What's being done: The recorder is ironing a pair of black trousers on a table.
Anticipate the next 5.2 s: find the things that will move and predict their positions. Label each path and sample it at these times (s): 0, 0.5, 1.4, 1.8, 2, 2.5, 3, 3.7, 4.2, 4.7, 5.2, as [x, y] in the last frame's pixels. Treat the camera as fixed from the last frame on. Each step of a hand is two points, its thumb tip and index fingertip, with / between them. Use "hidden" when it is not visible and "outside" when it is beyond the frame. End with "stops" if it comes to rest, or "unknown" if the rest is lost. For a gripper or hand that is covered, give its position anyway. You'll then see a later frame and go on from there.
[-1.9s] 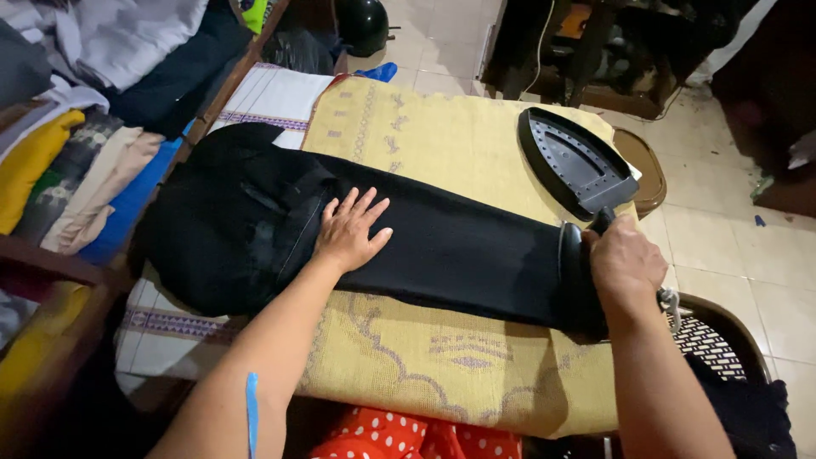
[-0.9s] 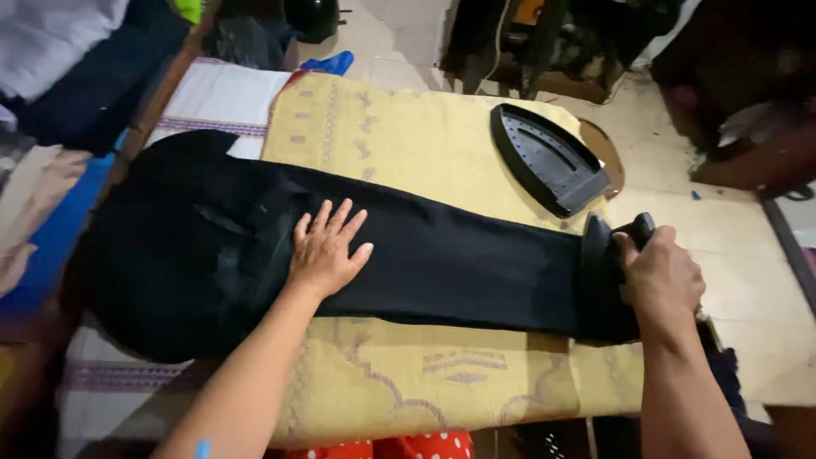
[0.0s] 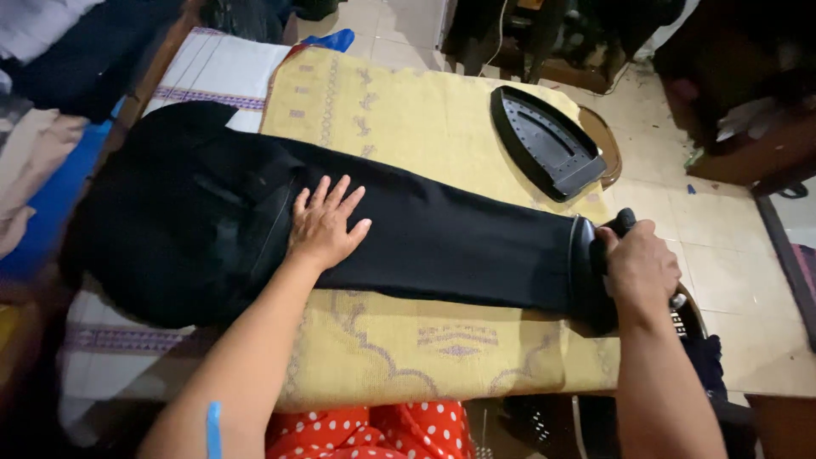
black clothes iron: [597, 270] [471, 249] [460, 221] [460, 207] [394, 196] [388, 188] [442, 198] [478, 217] [502, 227] [530, 236] [411, 235]
left hand: [367, 224]/[358, 189] [364, 222]/[356, 187] [313, 206]/[285, 172] [299, 203]/[276, 171] [297, 203]/[280, 172] [297, 203]/[279, 171] [296, 203]/[278, 172] [297, 205]/[279, 172] [297, 204]/[279, 173] [298, 205]/[280, 173] [324, 228]/[313, 199]
right hand: [602, 231]/[638, 241] [454, 224]/[493, 215] [443, 186]/[475, 177] [442, 180]/[476, 169] [369, 173]/[404, 154] [362, 160]/[391, 145] [419, 167]/[452, 153] [459, 186]/[490, 177] [489, 195]/[524, 188] [517, 206]/[555, 205] [390, 218]/[426, 198]

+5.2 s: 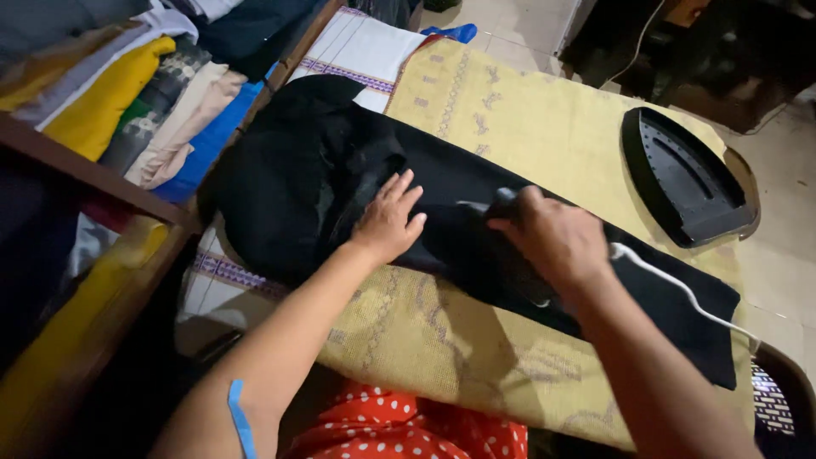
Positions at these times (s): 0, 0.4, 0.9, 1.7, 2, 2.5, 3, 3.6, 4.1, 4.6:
black clothes iron: [513, 245] [498, 271] [507, 277] [543, 295] [600, 315] [609, 318] [651, 326] [671, 331] [705, 338] [706, 330]
left hand: [419, 217]/[415, 187] [403, 216]/[411, 184] [405, 218]/[412, 184] [406, 221]/[412, 186] [406, 222]/[412, 186] [405, 222]/[411, 185] [407, 220]/[410, 186] [512, 278]/[517, 231] stops
right hand: [496, 223]/[537, 211] [481, 259]/[517, 243] [490, 258]/[530, 246] [527, 285]/[568, 275] [589, 299]/[628, 290] [603, 306]/[642, 298] [639, 305]/[680, 299] [657, 305]/[703, 304] [704, 302]/[751, 320] [717, 285]/[764, 302]

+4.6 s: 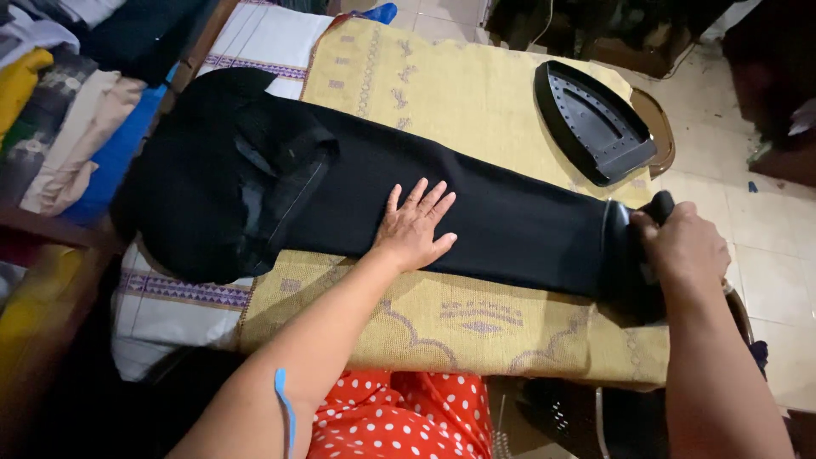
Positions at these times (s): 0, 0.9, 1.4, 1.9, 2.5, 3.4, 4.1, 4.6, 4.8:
black clothes iron: [634, 260] [550, 247] [561, 227] [591, 244] [618, 263] [631, 271] [607, 244] [598, 247] [552, 263]
left hand: [451, 237]/[449, 192] [433, 220]/[427, 179] [433, 221]/[427, 179] [433, 221]/[426, 178] [433, 221]/[426, 177] [431, 222]/[424, 180] [470, 260]/[470, 259] [459, 270]/[462, 273] [462, 288]/[455, 276]
right hand: [637, 216]/[679, 225] [539, 214]/[580, 208] [557, 177]/[595, 177] [588, 205]/[627, 208] [617, 224]/[658, 231] [630, 231]/[671, 238] [593, 223]/[636, 219] [588, 233]/[630, 233] [547, 248]/[584, 232]

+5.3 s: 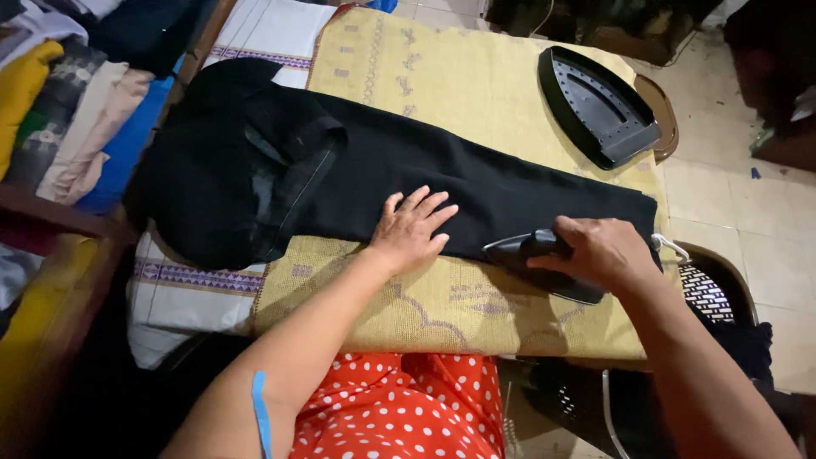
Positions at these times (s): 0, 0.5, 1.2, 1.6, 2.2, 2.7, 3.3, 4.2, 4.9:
black clothes iron: [546, 261] [538, 262] [553, 260] [554, 261] [580, 266] [603, 268] [624, 273] [610, 267] [593, 264]
right hand: [534, 261]/[571, 241] [525, 270]/[561, 246] [538, 254]/[583, 240] [541, 255]/[585, 242] [568, 263]/[609, 249] [590, 264]/[631, 250] [614, 271]/[654, 260] [596, 255]/[644, 250] [579, 259]/[621, 246]

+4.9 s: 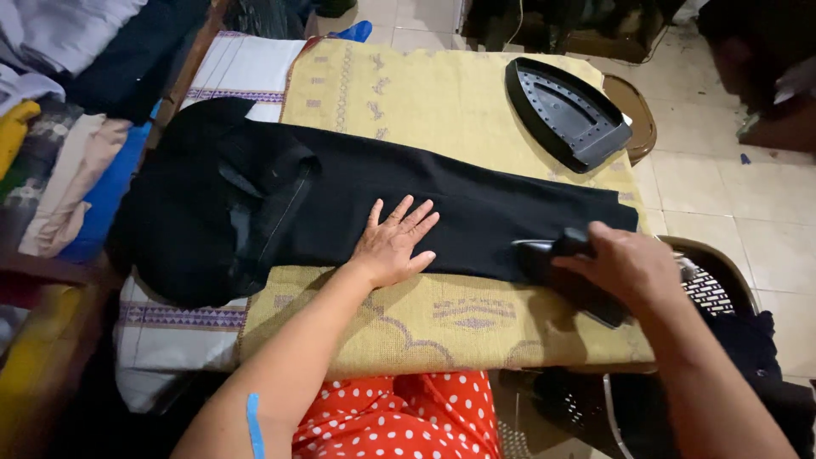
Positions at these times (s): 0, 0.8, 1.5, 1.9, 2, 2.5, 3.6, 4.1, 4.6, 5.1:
black clothes iron: [573, 270] [460, 261] [453, 262] [468, 262] [473, 267] [476, 261] [494, 269] [499, 267] [511, 260] [517, 267]
left hand: [429, 258]/[435, 213] [368, 231]/[370, 193] [363, 235]/[366, 196] [365, 234]/[362, 192] stops
right hand: [557, 266]/[597, 249] [439, 255]/[477, 236] [436, 258]/[472, 236] [455, 264]/[489, 240] [461, 276]/[492, 245] [464, 261]/[495, 235] [482, 273]/[515, 245] [488, 268]/[519, 242] [496, 252]/[534, 234] [508, 268]/[542, 245]

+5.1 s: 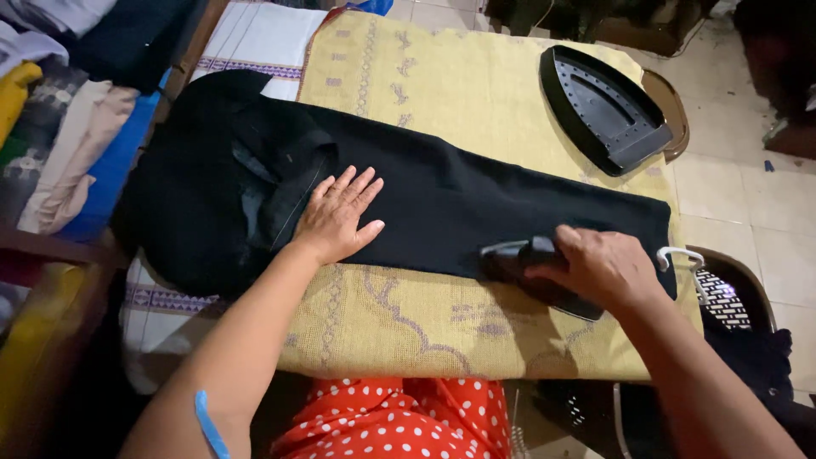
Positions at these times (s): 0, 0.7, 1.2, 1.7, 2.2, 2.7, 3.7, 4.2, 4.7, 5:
black clothes iron: [542, 272] [571, 268] [597, 267] [646, 277] [500, 256] [563, 233] [580, 224] [646, 246] [542, 238] [525, 243]
left hand: [379, 224]/[376, 178] [380, 224]/[377, 178] [379, 223]/[376, 177] [378, 223]/[375, 177] [377, 221]/[373, 176] [377, 220]/[374, 172] [407, 194]/[403, 152] [410, 192]/[404, 153] [400, 195]/[397, 168] [400, 206]/[395, 165]
right hand: [532, 272]/[571, 250] [559, 262]/[604, 245] [587, 257]/[629, 242] [632, 257]/[682, 254] [481, 248]/[523, 231] [546, 197]/[591, 198] [571, 188]/[618, 189] [641, 208]/[691, 214] [527, 218]/[576, 214] [509, 214]/[552, 211]

